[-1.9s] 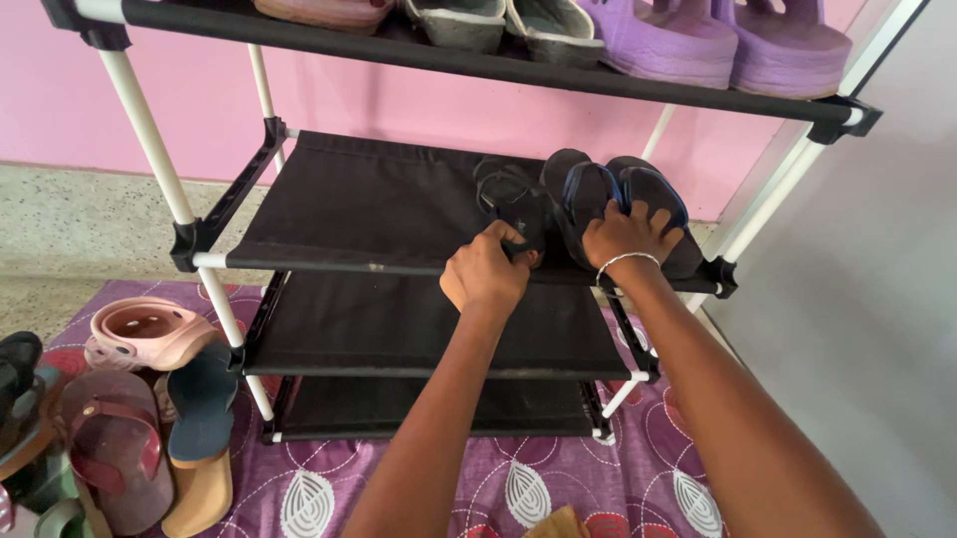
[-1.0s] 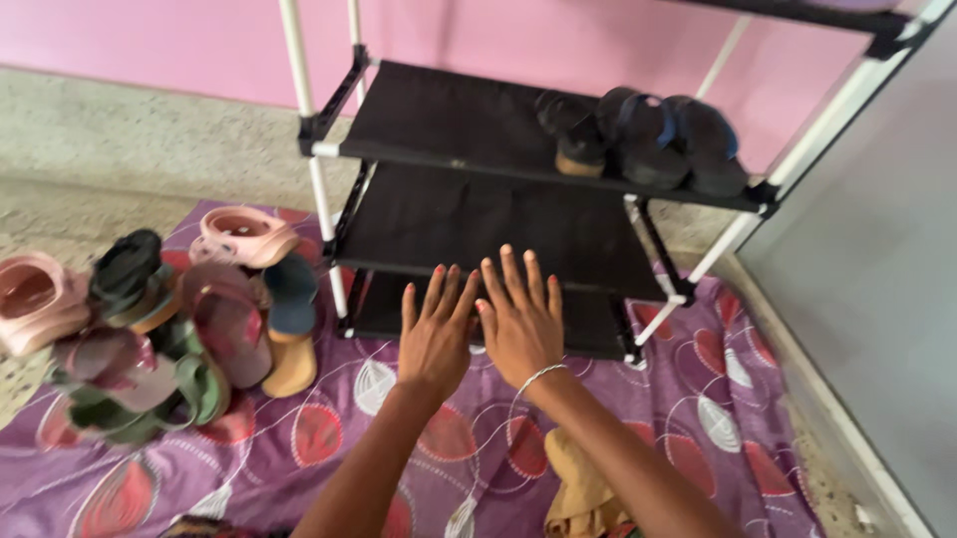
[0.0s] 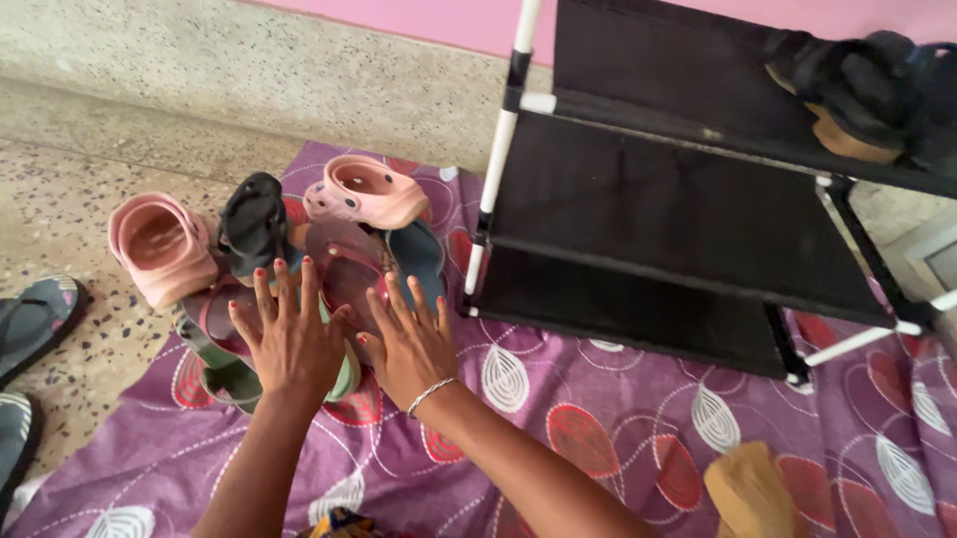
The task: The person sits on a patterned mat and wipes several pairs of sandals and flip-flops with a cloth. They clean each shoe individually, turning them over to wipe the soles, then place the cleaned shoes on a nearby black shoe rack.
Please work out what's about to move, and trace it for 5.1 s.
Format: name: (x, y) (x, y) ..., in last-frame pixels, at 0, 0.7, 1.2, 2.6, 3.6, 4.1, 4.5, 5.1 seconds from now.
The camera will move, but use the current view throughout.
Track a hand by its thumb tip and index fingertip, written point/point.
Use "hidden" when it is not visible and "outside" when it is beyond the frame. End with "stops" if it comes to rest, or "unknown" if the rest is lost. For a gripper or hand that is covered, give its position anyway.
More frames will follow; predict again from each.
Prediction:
black strappy sandal: (254, 221) (261, 219) (273, 261) (567, 403) (591, 447) (574, 453) (578, 457) (591, 455)
yellow cloth: (751, 493) (751, 493) (751, 493) (751, 493) (711, 470) (671, 415) (668, 404) (721, 411)
left hand: (345, 311)/(304, 258) (304, 293)/(281, 250) (302, 348)/(306, 326) (646, 519)/(622, 451) (612, 457)/(572, 403) (576, 427)/(537, 388) stops
right hand: (364, 337)/(374, 289) (353, 321)/(367, 281) (391, 359)/(407, 319) (683, 490)/(704, 446) (718, 499)/(719, 442) (684, 443)/(691, 399) (661, 440)/(644, 424) (711, 426)/(688, 405)

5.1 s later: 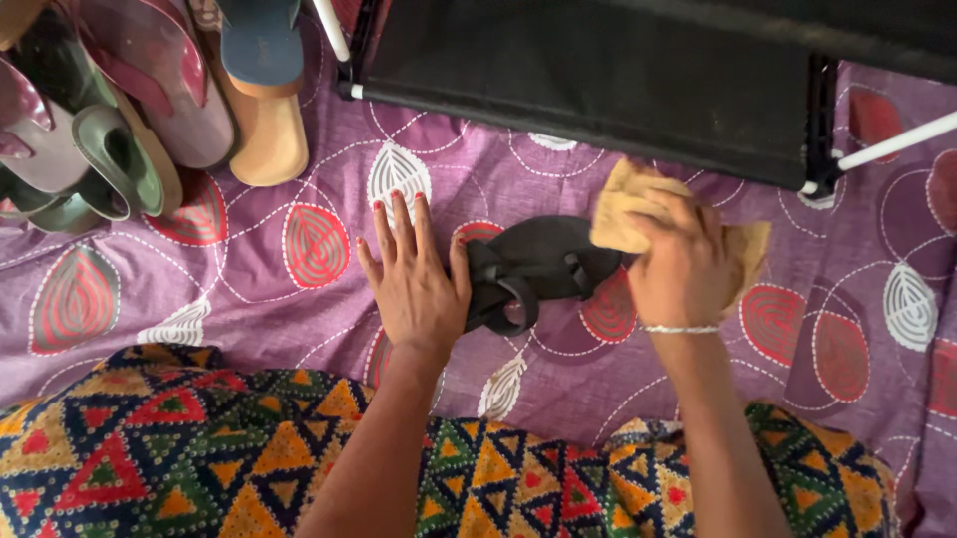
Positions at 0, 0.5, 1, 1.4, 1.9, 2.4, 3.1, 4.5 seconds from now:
black strappy sandal: (516, 272) (509, 274) (498, 282) (514, 268) (515, 269) (514, 270) (506, 270) (501, 278)
yellow cloth: (665, 224) (629, 228) (576, 227) (701, 258) (689, 253) (659, 250) (606, 240) (564, 222)
right hand: (642, 242)/(616, 214) (612, 256)/(583, 224) (559, 266)/(533, 245) (684, 268)/(659, 225) (698, 274)/(676, 238) (656, 280)/(640, 238) (612, 266)/(594, 243) (568, 254)/(549, 244)

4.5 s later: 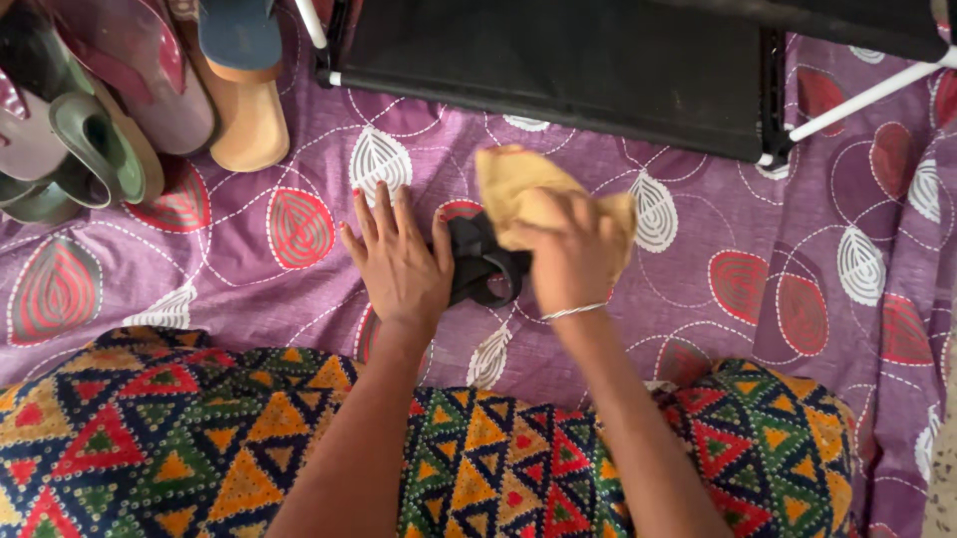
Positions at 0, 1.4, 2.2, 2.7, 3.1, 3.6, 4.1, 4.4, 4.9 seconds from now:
black strappy sandal: (481, 259) (512, 288) (491, 286) (487, 282) stops
yellow cloth: (541, 202) (630, 242) (631, 321) (637, 300) (612, 253) (623, 253) (619, 242) (610, 227) (631, 241)
left hand: (438, 218)/(397, 187) (502, 297)/(470, 261) (473, 285)/(430, 285) (468, 280)/(410, 241) stops
right hand: (546, 234)/(527, 225) (613, 274)/(622, 238) (611, 353)/(605, 307) (619, 328)/(615, 283) (601, 288)/(580, 255) (600, 290)/(586, 253) (601, 290)/(590, 255) (583, 251)/(571, 240) (606, 269)/(595, 240)

